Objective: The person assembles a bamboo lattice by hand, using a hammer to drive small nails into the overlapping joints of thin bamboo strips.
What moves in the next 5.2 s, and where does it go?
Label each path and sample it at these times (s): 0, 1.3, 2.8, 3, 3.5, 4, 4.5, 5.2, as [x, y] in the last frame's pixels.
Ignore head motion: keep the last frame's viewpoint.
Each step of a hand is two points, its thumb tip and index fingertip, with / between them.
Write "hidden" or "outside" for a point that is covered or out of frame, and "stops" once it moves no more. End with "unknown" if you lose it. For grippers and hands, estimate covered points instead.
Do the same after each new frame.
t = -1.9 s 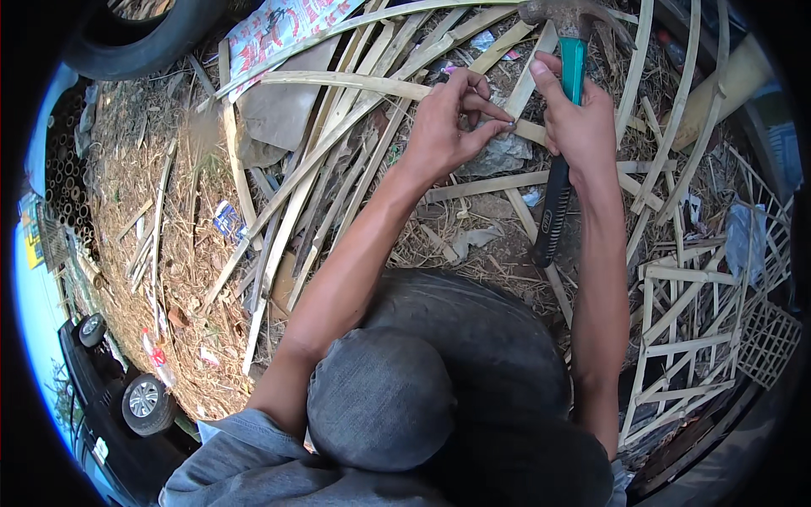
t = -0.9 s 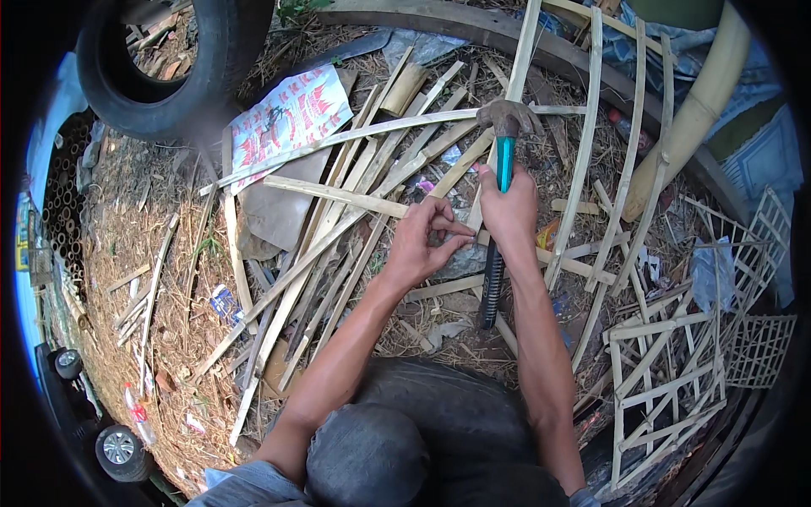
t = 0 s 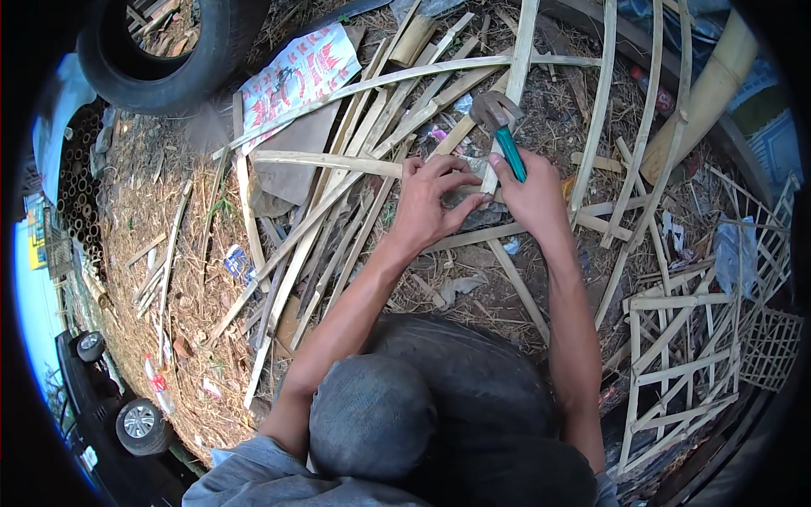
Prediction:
claw hammer with green and black handle: [513, 158] [519, 301] [519, 301] [519, 301] [530, 304] [591, 334] [608, 337] [608, 337]
partly built bamboo lattice frame: [573, 215] [571, 214] [581, 239] [578, 239] [579, 235] [590, 243] [612, 251] [611, 249]
long pale bamboo strip: [521, 63] [587, 104] [574, 146] [566, 162] [566, 162] [566, 162] [590, 186] [527, 140]
left hand: [480, 207]/[473, 185] [486, 195]/[480, 183] [489, 283]/[516, 211] [486, 282]/[512, 215] [489, 274]/[512, 211] [499, 276]/[520, 217] [511, 304]/[537, 240] [482, 283]/[488, 212]
right hand: [491, 158]/[502, 174] [565, 195]/[589, 182] [580, 202]/[596, 202] [504, 309]/[517, 305] [533, 315]/[539, 296] [595, 342]/[605, 333] [567, 281]/[598, 251] [537, 226]/[538, 225]

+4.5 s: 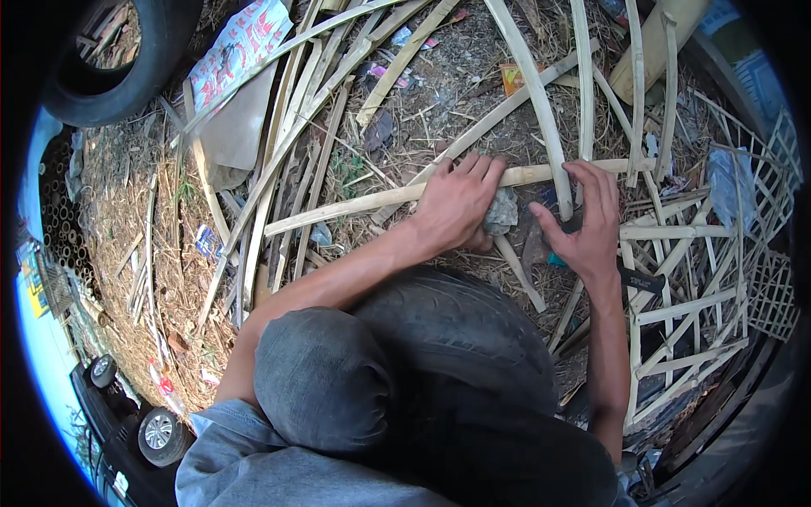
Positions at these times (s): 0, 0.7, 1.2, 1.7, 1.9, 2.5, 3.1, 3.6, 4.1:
partly built bamboo lattice frame: [587, 167] [585, 164] [587, 166] [555, 160] [559, 160] [550, 161] [569, 160] stops
long pale bamboo strip: [531, 76] [457, 48] [447, 43] [458, 15] [459, 22] [434, 64] [428, 77] [422, 82] [416, 61]
left hand: [483, 239]/[500, 164] [445, 218]/[439, 140] [434, 189]/[440, 179] [407, 194]/[424, 174] [397, 185]/[420, 163] [460, 191]/[460, 127] [471, 193]/[468, 182] [474, 196]/[481, 181] [476, 195]/[477, 182]
right hand: [539, 204]/[569, 166] [495, 147]/[499, 148] [483, 116]/[485, 118] [467, 129]/[466, 131] [471, 126]/[473, 126] [460, 126]/[460, 125] [477, 135]/[482, 126] [516, 180]/[511, 157] [514, 182]/[507, 155]

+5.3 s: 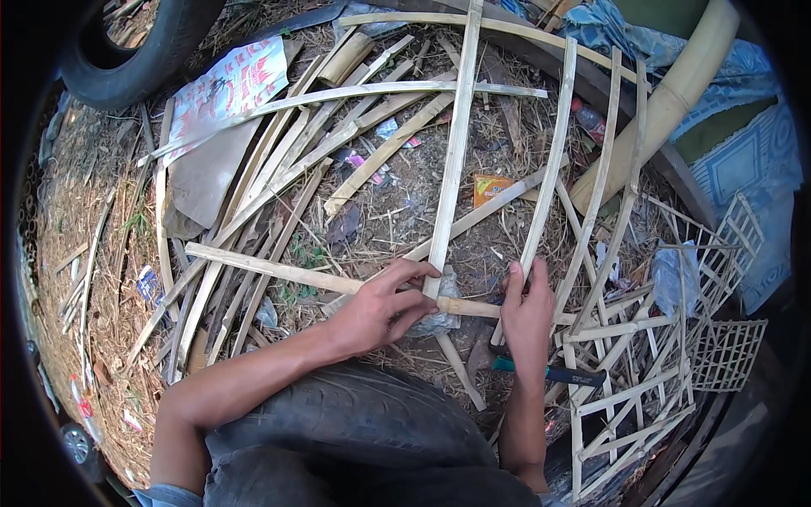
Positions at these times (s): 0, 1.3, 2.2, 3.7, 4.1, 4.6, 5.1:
claw hammer with green and black handle: [545, 371] [545, 371] [545, 371] [525, 375] [574, 421] [584, 278] [605, 269]
partly built bamboo lattice frame: [507, 313] [469, 315] [465, 334] [470, 324] [468, 321] [470, 325] [479, 310]
long pale bamboo strip: [459, 133] [441, 132] [452, 136] [446, 183] [446, 173] [460, 138] [470, 134]
left hand: [426, 315]/[433, 307] [399, 310]/[410, 301] [407, 311]/[416, 303] [415, 311]/[425, 301] [404, 307]/[414, 299] [401, 315]/[410, 306] [407, 306]/[414, 298]
right hand: [515, 265]/[524, 258] [495, 226]/[489, 211] [598, 212]/[586, 225] [532, 386]/[543, 374] [567, 416]/[570, 416] [566, 279]/[572, 296] [590, 263]/[585, 284]

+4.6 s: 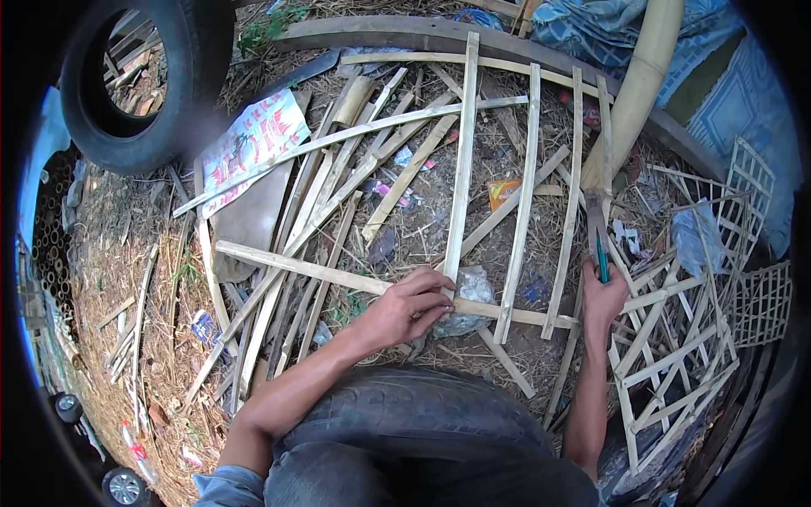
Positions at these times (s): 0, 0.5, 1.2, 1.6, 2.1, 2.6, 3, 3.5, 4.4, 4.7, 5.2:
claw hammer with green and black handle: [601, 253] [618, 242] [602, 242] [599, 238] [603, 244] [599, 272] [541, 284] [512, 314] [512, 310] [514, 301] [524, 295]
long pale bamboo strip: [465, 152] [473, 147] [460, 175] [463, 188] [455, 195] [455, 195] [460, 197] [453, 197] [455, 206] stops
left hand: [443, 314]/[449, 306] [447, 306]/[452, 298] [448, 306]/[453, 297] [453, 301]/[460, 291] [433, 300]/[454, 292] [449, 312]/[451, 291] [453, 313]/[454, 293] [444, 323]/[447, 304] [448, 322]/[451, 303] [448, 306]/[451, 288] [452, 300]/[461, 292]
right hand: [587, 259]/[596, 274] [606, 239]/[605, 259] [587, 237]/[592, 263] [584, 238]/[588, 256] [590, 241]/[597, 255] [593, 283]/[602, 279] [530, 285]/[546, 292] [513, 322]/[533, 317] [502, 341]/[533, 324] [502, 333]/[531, 318] [509, 328]/[537, 315]

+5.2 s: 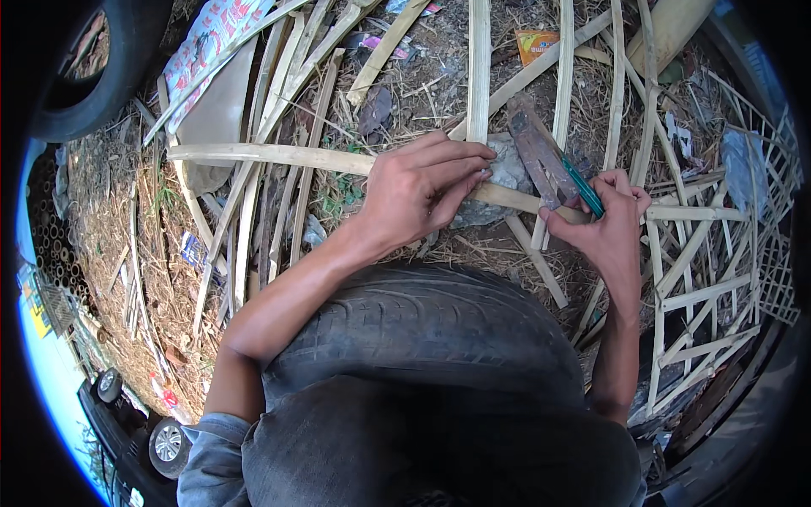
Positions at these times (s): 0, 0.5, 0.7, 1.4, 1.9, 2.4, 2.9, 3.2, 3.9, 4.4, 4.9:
claw hammer with green and black handle: [575, 181] [590, 166] [589, 160] [583, 173] [584, 171] [579, 171] [578, 169] [579, 170] [633, 205] [599, 264] [581, 235]
partly built bamboo lattice frame: [545, 208] [570, 193] [570, 192] [568, 193] [570, 196] [567, 194] [568, 195] [567, 195] [576, 195] [575, 199] [566, 192]
long pale bamboo strip: [479, 57] [496, 62] [491, 65] [482, 43] [492, 11] [499, 11] [496, 18] [496, 24] [503, 33] [500, 43] [495, 53]
left hand: [475, 180]/[487, 169] [489, 183]/[503, 173] [480, 177]/[494, 166] [474, 195]/[477, 176] [459, 191]/[482, 179] [462, 199]/[479, 189] [462, 196]/[476, 186] [465, 195]/[474, 186] [482, 189]/[471, 188] [476, 191]/[479, 172] [488, 193]/[501, 145]
right hand: [548, 223]/[582, 210] [561, 201]/[592, 195] [559, 194]/[591, 192] [558, 196]/[583, 195] [560, 199]/[585, 200] [557, 199]/[584, 204] [558, 197]/[585, 204] [558, 198]/[585, 198] [602, 228]/[603, 219] [575, 291]/[574, 278] [587, 269]/[576, 275]

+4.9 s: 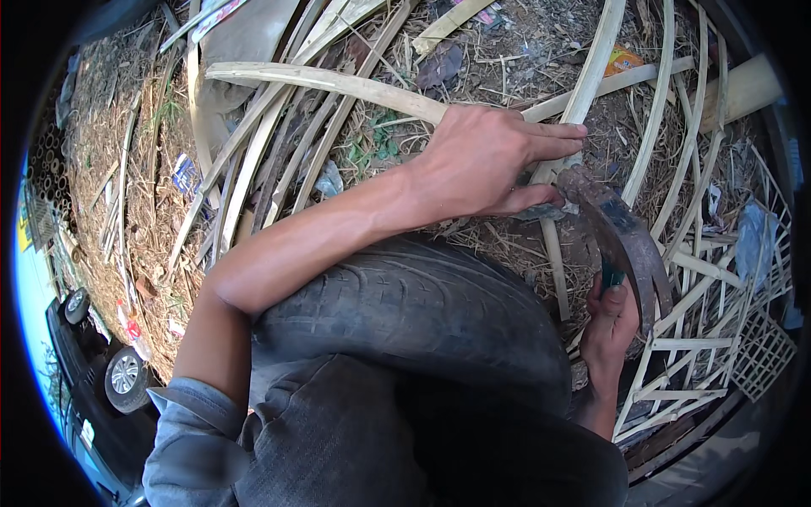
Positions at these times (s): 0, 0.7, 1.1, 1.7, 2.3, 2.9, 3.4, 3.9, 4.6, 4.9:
claw hammer with green and black handle: [616, 260] [641, 300] [625, 259] [624, 230] [630, 268] [626, 261] [661, 224] [558, 308] [538, 261] [522, 253]
long pale bamboo strip: [596, 57] [612, 52] [611, 39] [601, 73] [596, 85] [593, 85] [594, 99] stops
left hand: [544, 191]/[571, 147] [559, 196]/[578, 143] [553, 192]/[576, 146] [548, 179]/[559, 165] [547, 169]/[553, 165] [560, 163]/[549, 177] [556, 182]/[552, 171] [559, 187]/[568, 177] stops
right hand: [618, 296]/[597, 296] [613, 299]/[595, 291] [615, 290]/[602, 290] [621, 248]/[589, 267] [620, 301]/[597, 295] [621, 298]/[596, 297] [598, 232]/[630, 212] [556, 282]/[570, 281] [532, 267]/[534, 241] [517, 268]/[518, 252]

